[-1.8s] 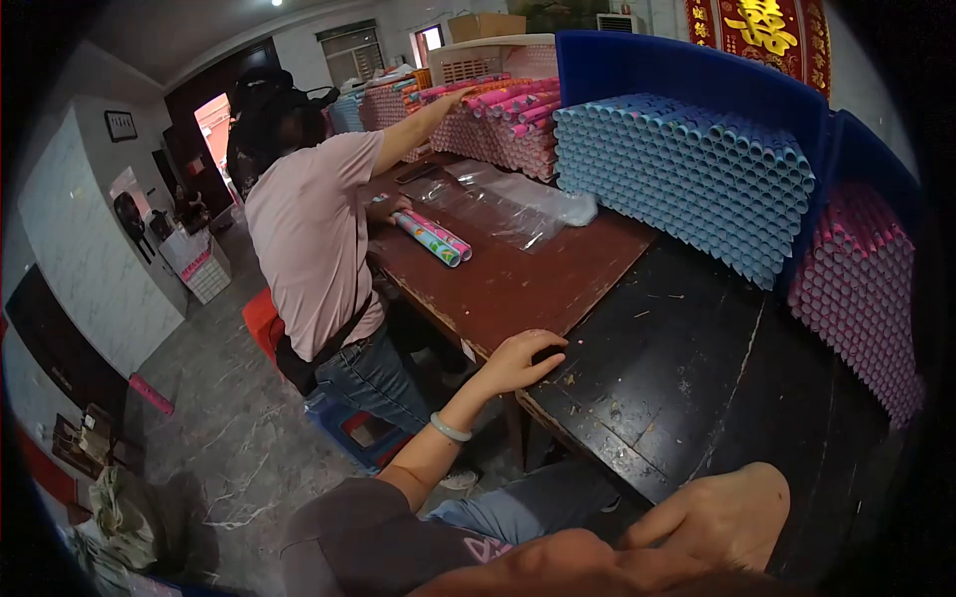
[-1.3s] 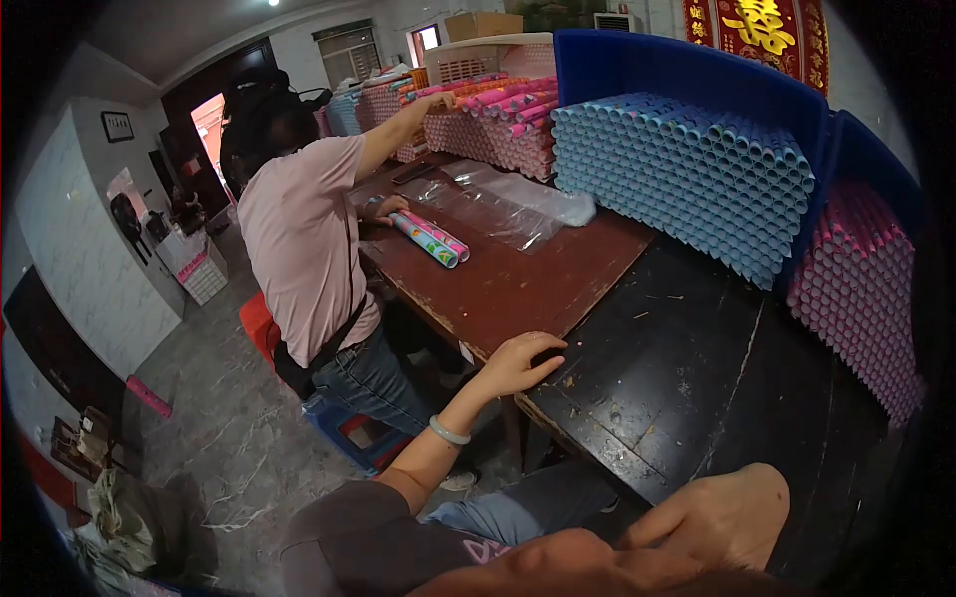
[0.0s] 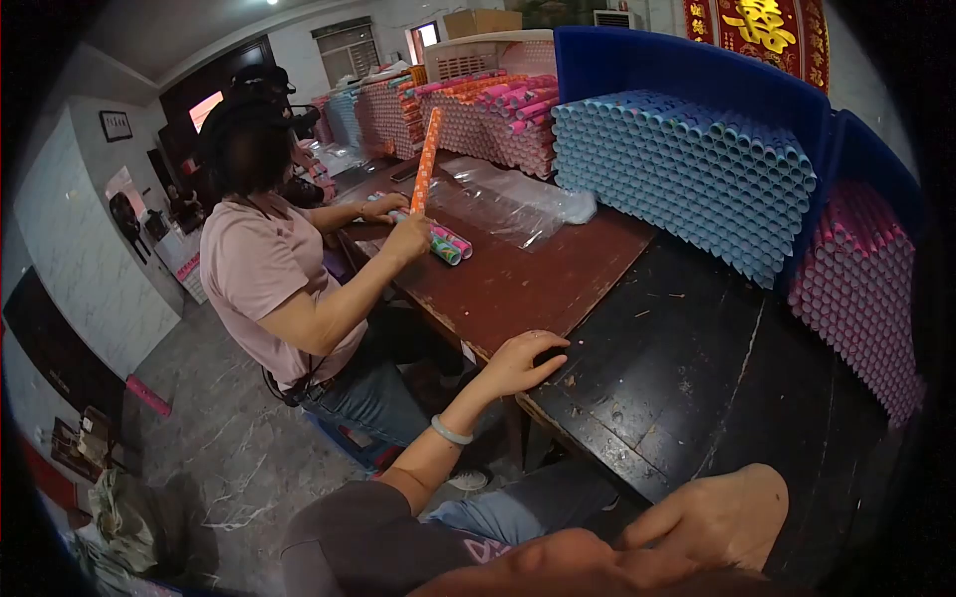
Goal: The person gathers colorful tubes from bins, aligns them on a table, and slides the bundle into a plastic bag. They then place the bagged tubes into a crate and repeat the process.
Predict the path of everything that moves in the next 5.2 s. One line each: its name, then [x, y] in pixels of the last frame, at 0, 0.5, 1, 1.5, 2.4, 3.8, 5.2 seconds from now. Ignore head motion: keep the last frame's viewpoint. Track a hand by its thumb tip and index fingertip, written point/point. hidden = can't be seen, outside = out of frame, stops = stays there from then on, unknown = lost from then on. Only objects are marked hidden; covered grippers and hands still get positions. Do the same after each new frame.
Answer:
bundle of orange, blue and pink tubes: hidden hidden [446, 232] [446, 232] [422, 235] [447, 225] [428, 225]
left hand: [562, 360]/[566, 343] [562, 361]/[566, 343] [563, 361]/[566, 344] [560, 364]/[563, 346] [560, 370]/[566, 351] [556, 378]/[566, 358] [551, 380]/[561, 364]

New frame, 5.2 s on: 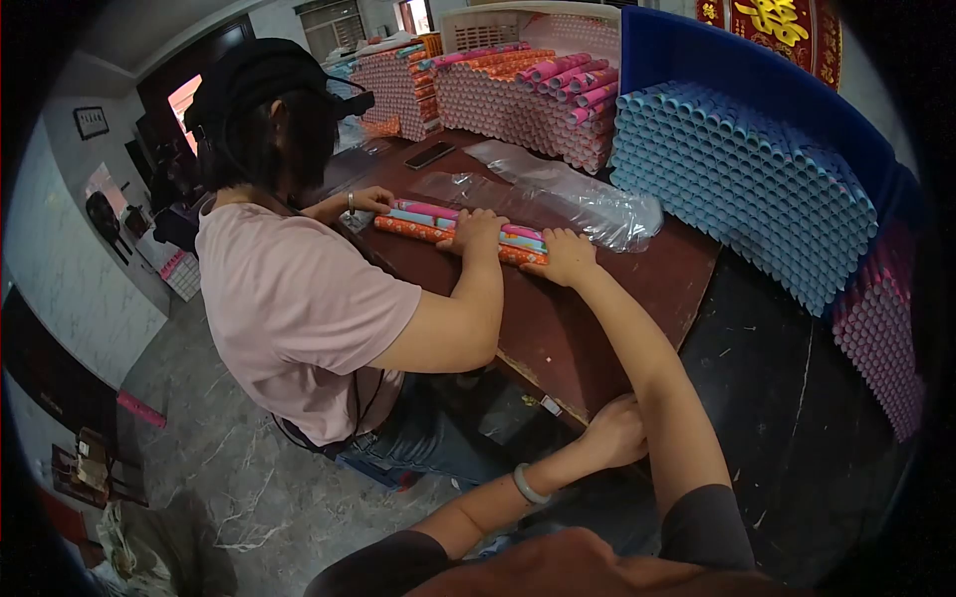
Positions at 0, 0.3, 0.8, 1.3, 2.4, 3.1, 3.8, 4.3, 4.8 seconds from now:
bundle of orange, blue and pink tubes: [475, 233] [475, 233] [473, 235] [473, 231] [476, 231] [478, 229] [488, 230] [494, 234] [495, 235]
right hand: [523, 268]/[549, 237] [523, 270]/[549, 236] [523, 270]/[549, 236] [521, 270]/[550, 235] [521, 269]/[551, 233] [522, 270]/[550, 235] [526, 265]/[544, 240] [527, 268]/[546, 242] [552, 286]/[574, 246]

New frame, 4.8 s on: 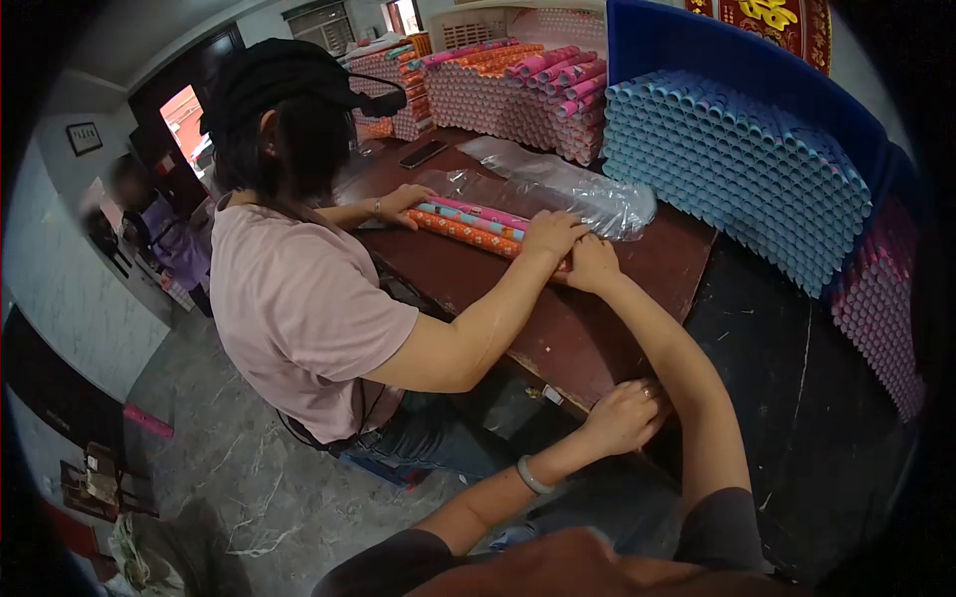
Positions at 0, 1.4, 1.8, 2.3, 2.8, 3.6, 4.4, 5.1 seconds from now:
bundle of orange, blue and pink tubes: [490, 230] [506, 241] [502, 239] [501, 246] [498, 246] [481, 233] stops
right hand: [549, 278]/[569, 237] [595, 255]/[604, 232] [579, 249]/[578, 233] [570, 260]/[566, 244] [541, 309]/[557, 245] [525, 278]/[541, 249] stops

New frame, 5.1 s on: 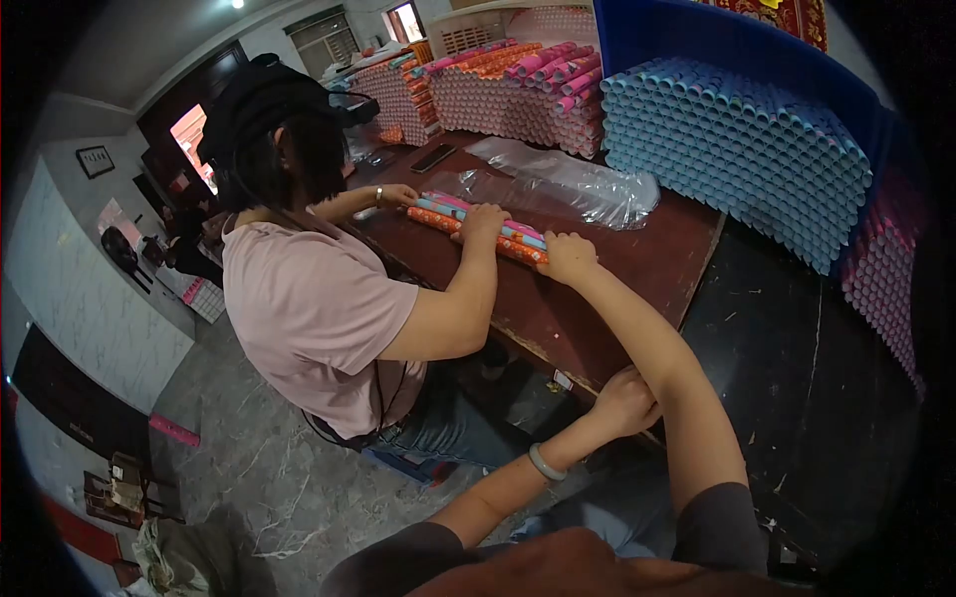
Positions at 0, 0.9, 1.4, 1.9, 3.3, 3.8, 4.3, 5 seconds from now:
bundle of orange, blue and pink tubes: [490, 228] [489, 230] [508, 235] [579, 271] [678, 354] [661, 345] [659, 345] [656, 336]
left hand: [659, 402]/[660, 388] [660, 405]/[664, 389] [544, 372]/[545, 355] [559, 338]/[556, 306] [634, 358]/[641, 309] [610, 337]/[614, 303] [610, 338]/[612, 305] [605, 330]/[610, 297]
right hand: [538, 270]/[551, 242] [537, 273]/[552, 241] [557, 275]/[571, 246] [652, 332]/[667, 298] [748, 437]/[766, 386] [737, 424]/[755, 375] stops

